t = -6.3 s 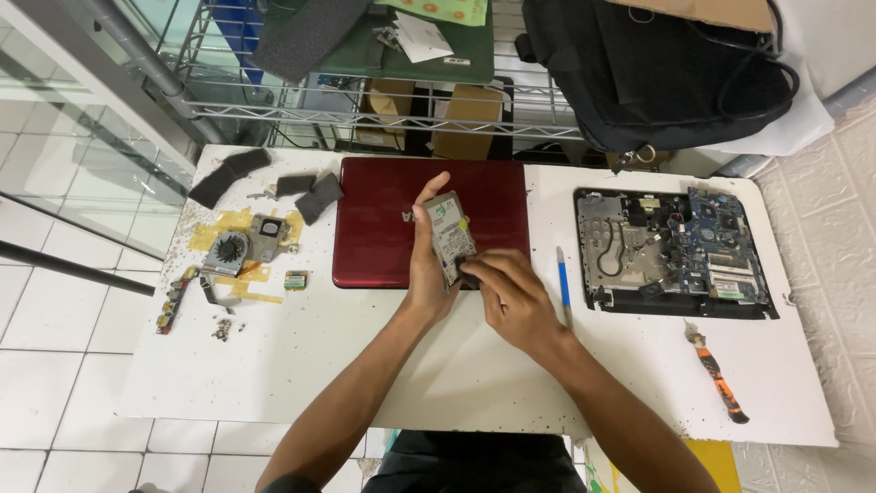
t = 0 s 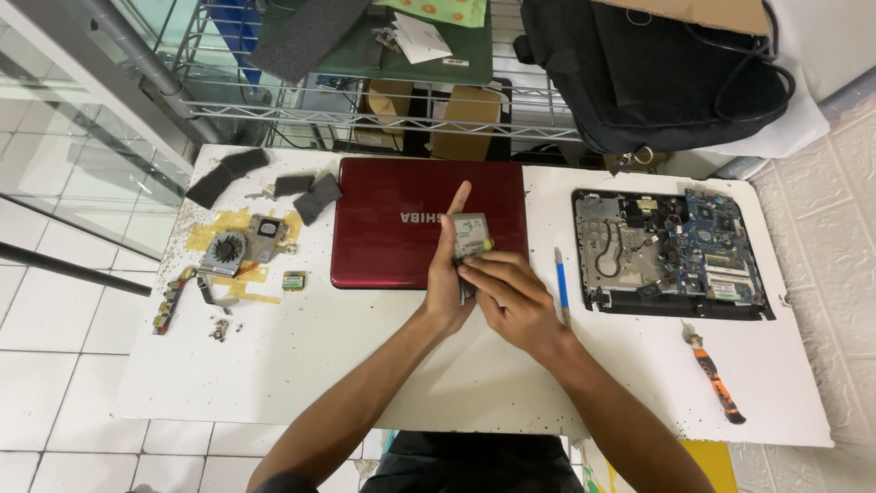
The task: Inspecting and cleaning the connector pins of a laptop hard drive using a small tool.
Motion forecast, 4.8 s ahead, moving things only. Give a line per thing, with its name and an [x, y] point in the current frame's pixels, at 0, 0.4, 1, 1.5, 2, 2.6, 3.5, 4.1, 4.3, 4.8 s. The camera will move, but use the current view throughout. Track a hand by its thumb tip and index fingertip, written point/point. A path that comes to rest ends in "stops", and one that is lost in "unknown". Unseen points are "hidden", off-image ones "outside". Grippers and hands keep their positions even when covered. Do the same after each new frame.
silver laptop hard drive: [472, 252] [491, 270] [470, 251] [464, 248] [499, 277] [482, 274] [447, 243] [488, 271] [495, 278] [462, 249]
small black foam cleaning pad: hidden hidden [470, 269] [466, 267] [502, 240] [480, 257] [466, 268] [485, 256] [495, 245] [459, 278]
left hand: [445, 217]/[467, 180] [466, 226]/[495, 194] [442, 214]/[465, 181] [432, 208]/[456, 177] [452, 223]/[474, 191] [442, 218]/[464, 186] [408, 202]/[434, 167] [443, 221]/[468, 192] [455, 226]/[479, 198] [429, 210]/[452, 183]

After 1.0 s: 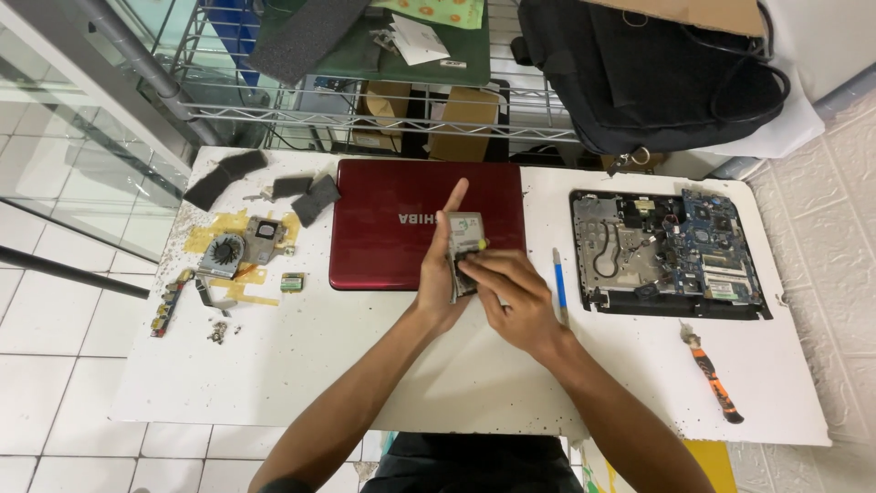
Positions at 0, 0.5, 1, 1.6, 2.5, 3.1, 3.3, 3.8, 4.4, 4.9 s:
silver laptop hard drive: [467, 252] [460, 249] [495, 278] [478, 275] [444, 244] [485, 272] [492, 279] [459, 250] [453, 246] [464, 253]
small black foam cleaning pad: [467, 270] [463, 268] [499, 241] [476, 258] [463, 269] [482, 257] [492, 246] [456, 279] [463, 275] [483, 253]
left hand: [438, 215]/[461, 183] [428, 209]/[453, 178] [448, 224]/[471, 193] [439, 219]/[460, 188] [404, 203]/[430, 169] [440, 223]/[464, 194] [452, 228]/[476, 199] [425, 212]/[448, 185] [414, 208]/[440, 174] [426, 212]/[456, 176]
right hand: [478, 271]/[459, 263] [480, 267]/[458, 261] [512, 241]/[492, 229] [485, 260]/[467, 250] [479, 271]/[456, 265] [499, 251]/[475, 245] [508, 242]/[486, 234] [474, 274]/[449, 269] [478, 271]/[455, 266] [499, 251]/[477, 249]

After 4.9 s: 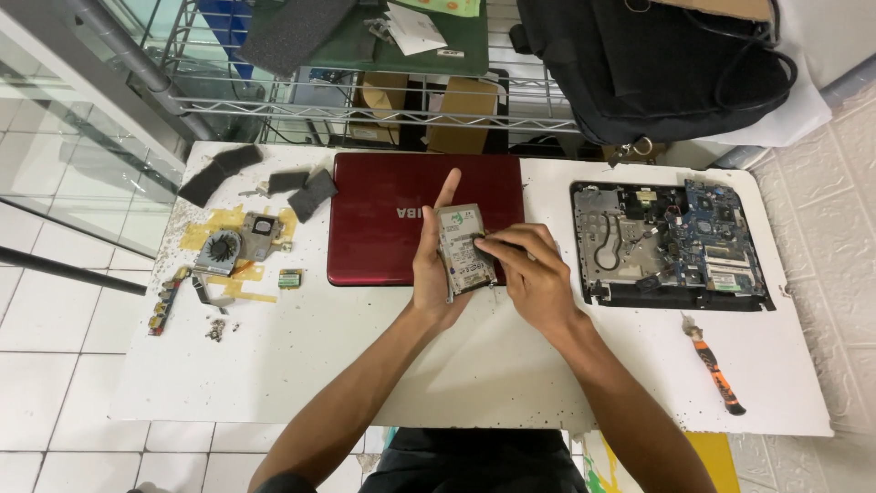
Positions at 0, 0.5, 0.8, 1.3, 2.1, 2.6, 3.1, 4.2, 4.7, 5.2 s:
silver laptop hard drive: [464, 249] [490, 277] [490, 268] [448, 240] [459, 237] [485, 255] [485, 261] [451, 239] [467, 249] [476, 255]
small black foam cleaning pad: [483, 249] [487, 253] [507, 240] [465, 267] [480, 248] [503, 240] [499, 238] [465, 270] [463, 280] [488, 250]
left hand: [425, 208]/[456, 171] [467, 226]/[496, 194] [457, 222]/[486, 191] [407, 199]/[435, 162] [420, 199]/[461, 175] [452, 210]/[498, 199] [456, 213]/[494, 198] [407, 204]/[442, 176] [423, 218]/[463, 190] [432, 217]/[478, 188]
right hand: [499, 247]/[477, 245] [512, 235]/[490, 230] [524, 230]/[503, 224] [479, 265]/[458, 260] [493, 250]/[476, 243] [516, 235]/[498, 227] [510, 238]/[492, 227] [480, 266]/[458, 264] [474, 269]/[451, 268] [491, 253]/[469, 250]

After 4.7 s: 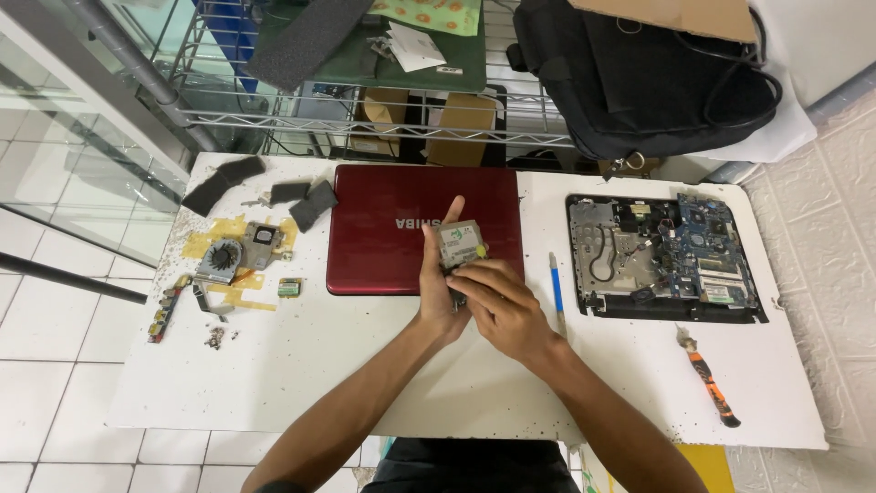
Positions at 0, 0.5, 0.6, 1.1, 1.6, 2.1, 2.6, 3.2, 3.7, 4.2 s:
silver laptop hard drive: [463, 259] [471, 265] [472, 269] [481, 280] [474, 271] [448, 250] [473, 268] [490, 276] [454, 251] [460, 254]
small black foam cleaning pad: [458, 289] [483, 260] [480, 262] [473, 270] [465, 270] [459, 273] [465, 273] [495, 247] [466, 271] [472, 260]
left hand: [420, 229]/[458, 201] [428, 228]/[473, 200] [433, 229]/[479, 203] [450, 229]/[506, 212] [440, 225]/[489, 208] [404, 211]/[449, 188] [425, 221]/[471, 201] [450, 227]/[497, 208] [413, 209]/[457, 189] [425, 214]/[467, 194]
right hand: [469, 278]/[446, 277] [485, 263]/[464, 260] [483, 266]/[462, 263] [478, 270]/[456, 267] [471, 275]/[449, 272] [474, 275]/[454, 273] [476, 268]/[455, 266] [508, 244]/[488, 237] [466, 279]/[450, 277] [485, 263]/[466, 259]

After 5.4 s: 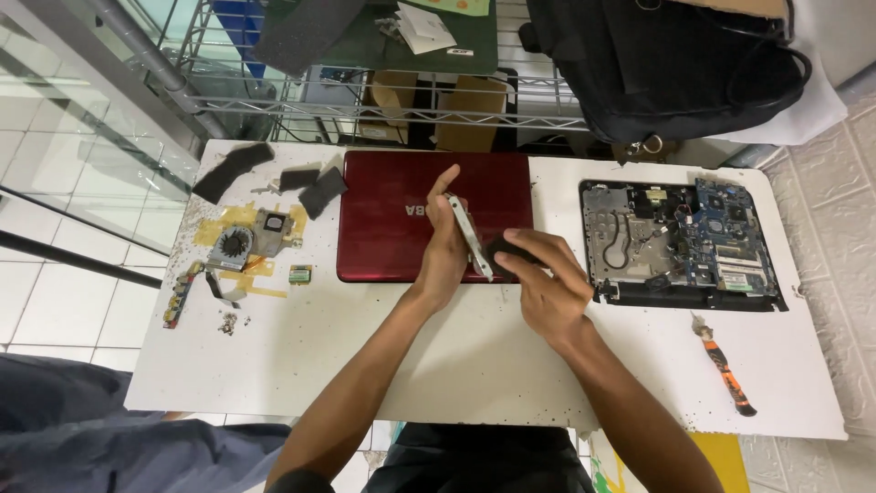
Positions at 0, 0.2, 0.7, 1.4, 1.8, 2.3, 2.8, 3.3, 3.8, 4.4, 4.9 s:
silver laptop hard drive: [469, 237] [476, 235] [480, 235] [500, 258] [500, 260] [492, 259] [479, 227] [491, 241] [495, 241] [502, 246] [475, 248]
small black foam cleaning pad: [505, 256] [498, 246] [519, 243] [541, 217] [540, 226] [546, 218] [527, 235] [521, 246] [528, 235] [550, 213] [540, 225]
left hand: [432, 197]/[452, 167] [452, 203]/[463, 173] [456, 203]/[458, 172] [511, 233]/[503, 186] [509, 229]/[503, 190] [511, 239]/[505, 195] [467, 183]/[481, 200] [476, 202]/[500, 236] [478, 203]/[502, 236] [485, 205]/[508, 240] [481, 240]/[475, 233]
right hand: [517, 251]/[495, 252] [508, 247]/[482, 248] [525, 253]/[503, 253] [551, 221]/[525, 211] [544, 230]/[522, 225] [550, 221]/[537, 211] [531, 241]/[517, 240] [530, 252]/[513, 250] [536, 236]/[518, 235] [555, 218]/[539, 216] [545, 221]/[532, 215]

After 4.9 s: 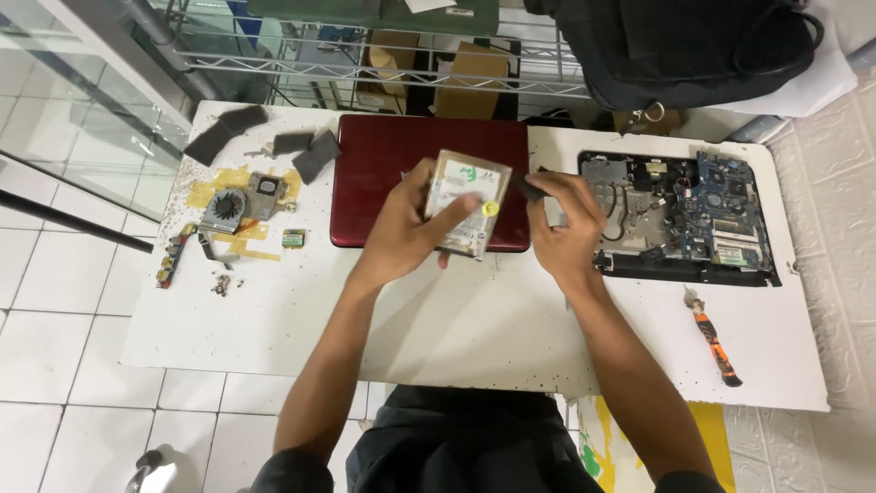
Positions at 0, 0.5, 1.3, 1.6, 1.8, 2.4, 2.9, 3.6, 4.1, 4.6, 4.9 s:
silver laptop hard drive: [467, 204] [321, 285] [392, 300] [444, 291] [448, 288] [473, 261] [463, 272] [478, 258] [484, 243] [498, 215] [490, 189]
small black foam cleaning pad: [535, 186] [510, 202] [440, 284] [484, 278] [484, 280] [527, 240] [491, 268] [502, 254] [516, 226] [535, 201] [536, 175]
left hand: [473, 195]/[468, 189] [311, 292]/[319, 286] [382, 308]/[387, 290] [433, 291]/[443, 278] [445, 284]/[453, 270] [455, 273]/[459, 261] [466, 266]/[470, 254] [471, 256]/[477, 243] [468, 257]/[473, 240] [483, 233]/[488, 217] [471, 205]/[477, 192]
right hand: [541, 183]/[528, 176] [521, 198]/[507, 192] [453, 283]/[420, 290] [498, 274]/[470, 267] [502, 269]/[480, 263] [508, 264]/[490, 253] [506, 253]/[488, 245] [516, 245]/[502, 228] [524, 234]/[507, 216] [542, 214]/[526, 193] [536, 195]/[520, 171]

